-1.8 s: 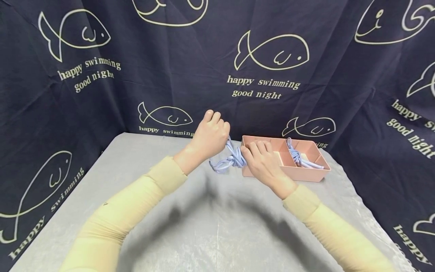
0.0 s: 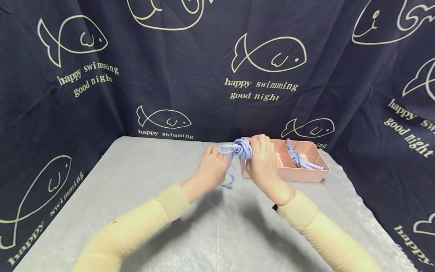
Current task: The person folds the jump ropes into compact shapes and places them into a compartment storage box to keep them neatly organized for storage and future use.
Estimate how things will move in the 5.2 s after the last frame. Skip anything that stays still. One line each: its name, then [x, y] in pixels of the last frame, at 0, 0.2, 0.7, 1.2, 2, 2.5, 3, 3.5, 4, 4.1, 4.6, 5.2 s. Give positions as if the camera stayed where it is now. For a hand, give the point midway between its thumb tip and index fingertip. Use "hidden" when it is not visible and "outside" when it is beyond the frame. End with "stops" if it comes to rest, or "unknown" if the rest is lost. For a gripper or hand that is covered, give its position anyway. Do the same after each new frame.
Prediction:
light blue jump rope: [243, 149] [245, 142] [248, 137] [241, 150] [232, 177] [231, 186] [240, 167] [246, 146] [245, 141] [243, 141] [240, 151] [224, 182]
left hand: [227, 164] [229, 169] [236, 176] [242, 163] [223, 131] [229, 135] [226, 140] [228, 160] [234, 178] [235, 178] [238, 162] [234, 140]
right hand: [253, 145] [256, 140] [262, 135] [254, 145] [242, 166] [236, 173] [246, 160] [258, 148] [263, 139] [262, 139] [251, 145] [238, 168]

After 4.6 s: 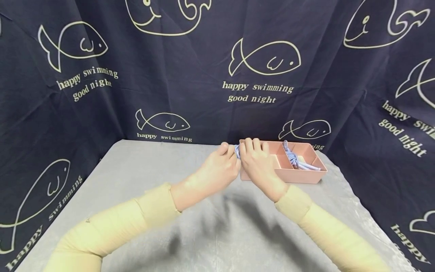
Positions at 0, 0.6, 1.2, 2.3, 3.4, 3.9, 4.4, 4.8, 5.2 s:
light blue jump rope: [238, 152] [222, 183] [229, 186] [235, 161] [245, 149] [238, 168] [236, 171] [239, 166] [245, 158]
left hand: [236, 163] [231, 141] [222, 135] [222, 146] [237, 167] [239, 171] [231, 172] [234, 164] [238, 159]
right hand: [249, 147] [235, 169] [239, 168] [248, 152] [261, 145] [249, 159] [251, 162] [254, 158] [258, 153]

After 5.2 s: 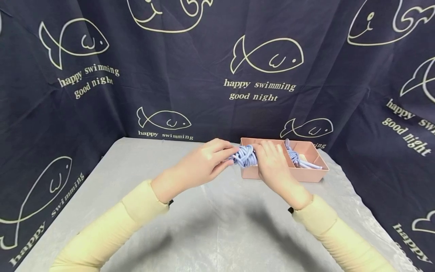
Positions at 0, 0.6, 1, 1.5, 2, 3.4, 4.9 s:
light blue jump rope: [247, 156] [246, 155] [245, 156] [242, 158] [243, 157] [245, 166] [269, 139]
left hand: [239, 158] [236, 149] [236, 155] [234, 152] [232, 153] [214, 173] [196, 161]
right hand: [259, 151] [260, 151] [262, 154] [259, 156] [258, 156] [260, 166] [282, 144]

